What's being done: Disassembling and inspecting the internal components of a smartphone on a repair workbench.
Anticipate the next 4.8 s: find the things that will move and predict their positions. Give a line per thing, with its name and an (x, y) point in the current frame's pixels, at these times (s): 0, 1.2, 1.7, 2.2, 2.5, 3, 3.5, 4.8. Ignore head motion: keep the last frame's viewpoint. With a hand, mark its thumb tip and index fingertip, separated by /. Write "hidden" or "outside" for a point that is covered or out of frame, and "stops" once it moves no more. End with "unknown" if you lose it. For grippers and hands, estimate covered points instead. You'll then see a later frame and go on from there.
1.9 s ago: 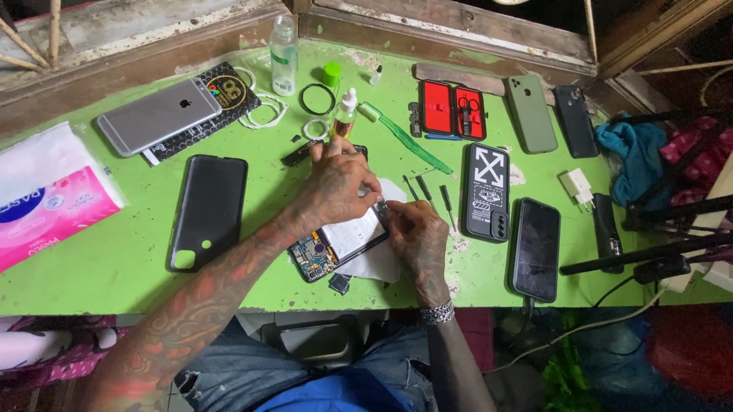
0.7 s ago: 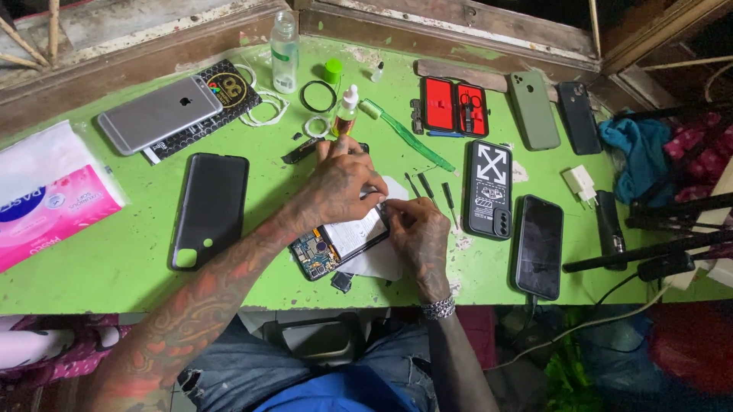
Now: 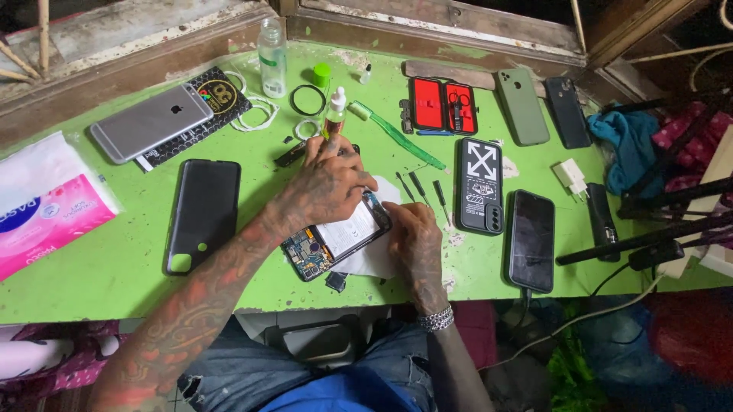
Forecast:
blue pry pick: hidden (374, 204) (376, 201) (392, 209) (401, 214) stops
left hand: (357, 186)/(369, 193) (347, 189)/(367, 198) (353, 191)/(369, 198) (372, 198)/(366, 193) stops
right hand: (398, 215)/(387, 203) (393, 223)/(379, 208) (394, 226)/(382, 208) (396, 217)/(390, 207) (445, 187)/(447, 180) (413, 190)/(413, 186) (430, 140)/(436, 120) (405, 159)/(412, 138)

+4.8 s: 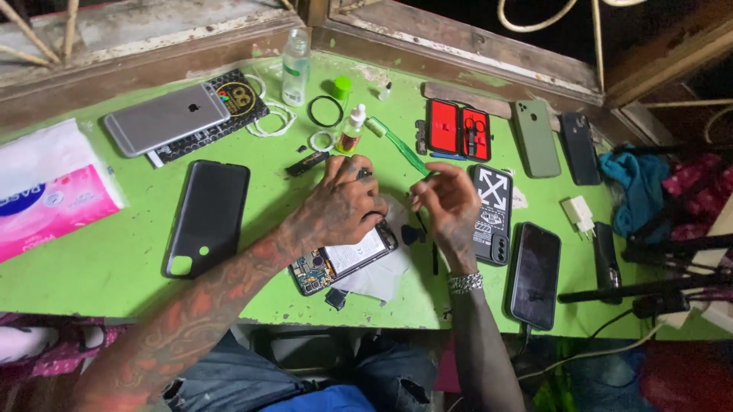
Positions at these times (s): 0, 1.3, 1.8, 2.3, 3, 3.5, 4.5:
small black screwdriver: (419, 217) (381, 211) (390, 218) stops
left hand: (376, 216)/(375, 213) (366, 214)/(363, 210) (370, 215)/(361, 210) (367, 216)/(362, 211) (368, 217)/(362, 212) (368, 220)/(362, 218) (370, 225)/(358, 219)
right hand: (418, 183)/(427, 163) (381, 208)/(388, 200) (389, 207)/(392, 203) (390, 206)/(389, 199) (386, 210)/(394, 203) stops

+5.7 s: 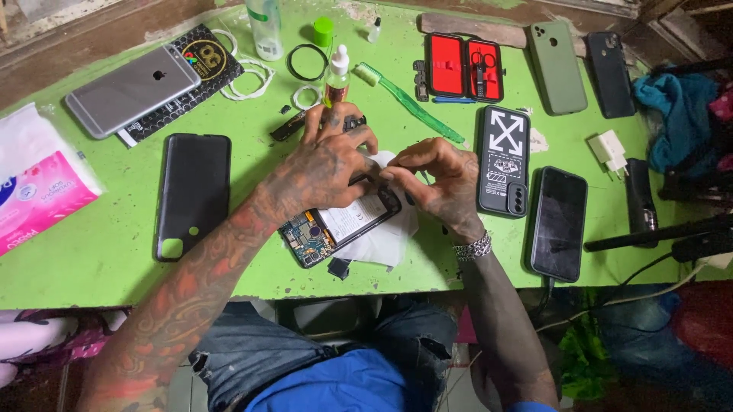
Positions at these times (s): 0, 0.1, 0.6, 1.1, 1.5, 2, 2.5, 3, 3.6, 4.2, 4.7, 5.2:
small black screwdriver: (383, 171) (383, 170) (385, 169) (381, 171) (378, 175) (439, 138) (440, 132) (438, 134) (432, 141) (395, 172) (392, 178) (391, 180)
left hand: (362, 188)/(357, 183) (362, 188)/(356, 180) (367, 188)/(356, 181) (364, 187)/(352, 180) (366, 189)/(357, 181) (372, 190)/(371, 185) (372, 186)/(374, 185) (372, 189)/(376, 186) (371, 189)/(376, 185) (370, 187)/(368, 182) (370, 187)/(362, 182) (372, 188)/(362, 184)
right hand: (385, 173)/(399, 160) (381, 168)/(390, 157) (386, 166)/(388, 159) (377, 171)/(384, 164) (377, 173)/(385, 160) (457, 115)/(473, 110) (454, 109)/(470, 103) (450, 112)/(465, 104) (448, 118)/(457, 104) (394, 159)/(401, 140) (391, 160)/(398, 142) (388, 173)/(393, 162)

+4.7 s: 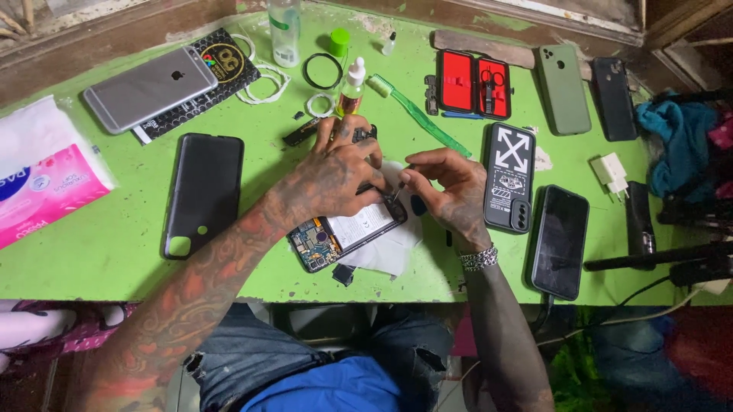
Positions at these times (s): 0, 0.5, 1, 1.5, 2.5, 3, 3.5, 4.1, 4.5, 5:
small black screwdriver: (401, 188) (401, 190) (400, 190) (398, 192) (408, 192) (410, 189) (410, 187) (428, 136) (402, 109) (396, 103)
left hand: (377, 196)/(370, 191) (380, 197)/(370, 192) (379, 197)/(369, 191) (400, 198)/(386, 190) (402, 197)/(396, 191) (401, 197)/(396, 191) (400, 195)/(394, 191) (377, 145)/(391, 139) (367, 130)/(378, 125) (369, 133)/(379, 128)
right hand: (401, 171)/(409, 154) (398, 183)/(404, 173) (399, 189)/(404, 176) (390, 196)/(402, 187) (392, 202)/(405, 186) (394, 197)/(403, 181) (397, 196)/(404, 181) (418, 138)/(427, 121) (397, 115)/(400, 103) (392, 112)/(393, 100)

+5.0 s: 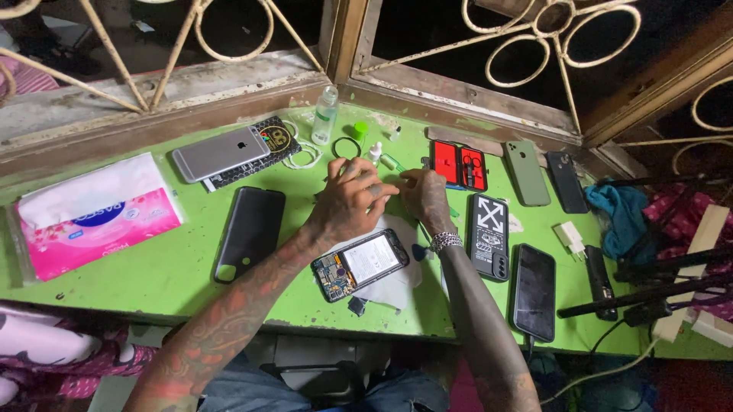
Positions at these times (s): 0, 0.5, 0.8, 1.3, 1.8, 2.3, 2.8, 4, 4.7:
opened smartphone with exposed battery: (360, 264) (364, 266) (359, 265) (360, 266) (356, 267) (357, 268) (363, 264) (367, 234) (371, 250)
small black screwdriver: (400, 176) (403, 197) stops
left hand: (384, 194)/(392, 191) (354, 230)/(356, 227) (340, 299)/(340, 253) (342, 306)/(342, 251) (355, 265)/(339, 247) (355, 254)/(345, 247) (363, 251)/(354, 246) (355, 231)/(351, 226) (360, 246)/(354, 246)
right hand: (396, 183)/(397, 174) (385, 273)/(374, 246) (385, 284)/(368, 245) (386, 286)/(365, 245) (380, 291)/(357, 244) (378, 290)/(358, 245) (399, 280)/(402, 277) (386, 233)/(388, 225) (381, 249)/(393, 234)

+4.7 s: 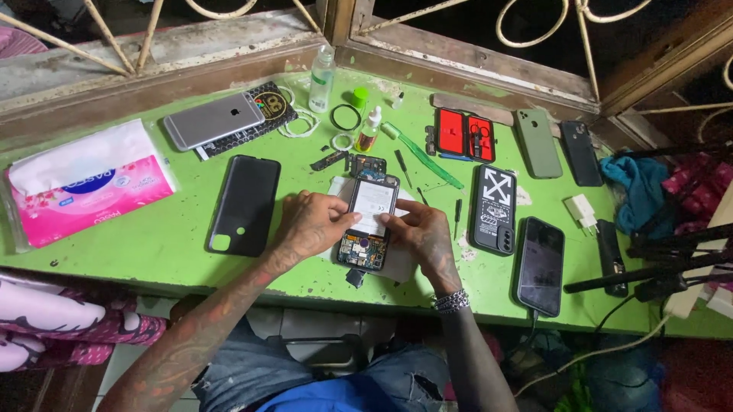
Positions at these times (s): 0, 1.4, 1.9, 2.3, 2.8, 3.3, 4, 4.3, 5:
left hand: (356, 215)/(350, 215) (355, 223)/(340, 222) (353, 224)/(340, 221) (349, 219)/(349, 210) (358, 261)/(364, 250) (363, 263)/(364, 251) (355, 172)/(356, 153) (364, 151)/(358, 111) (376, 153)/(377, 127)
right hand: (378, 217)/(392, 204) (370, 226)/(384, 215) (371, 228)/(388, 213) (376, 228)/(391, 210) (390, 226)/(391, 214) (390, 222)/(392, 211) (368, 140)/(389, 112) (368, 128)/(373, 116) (374, 138)/(390, 114)

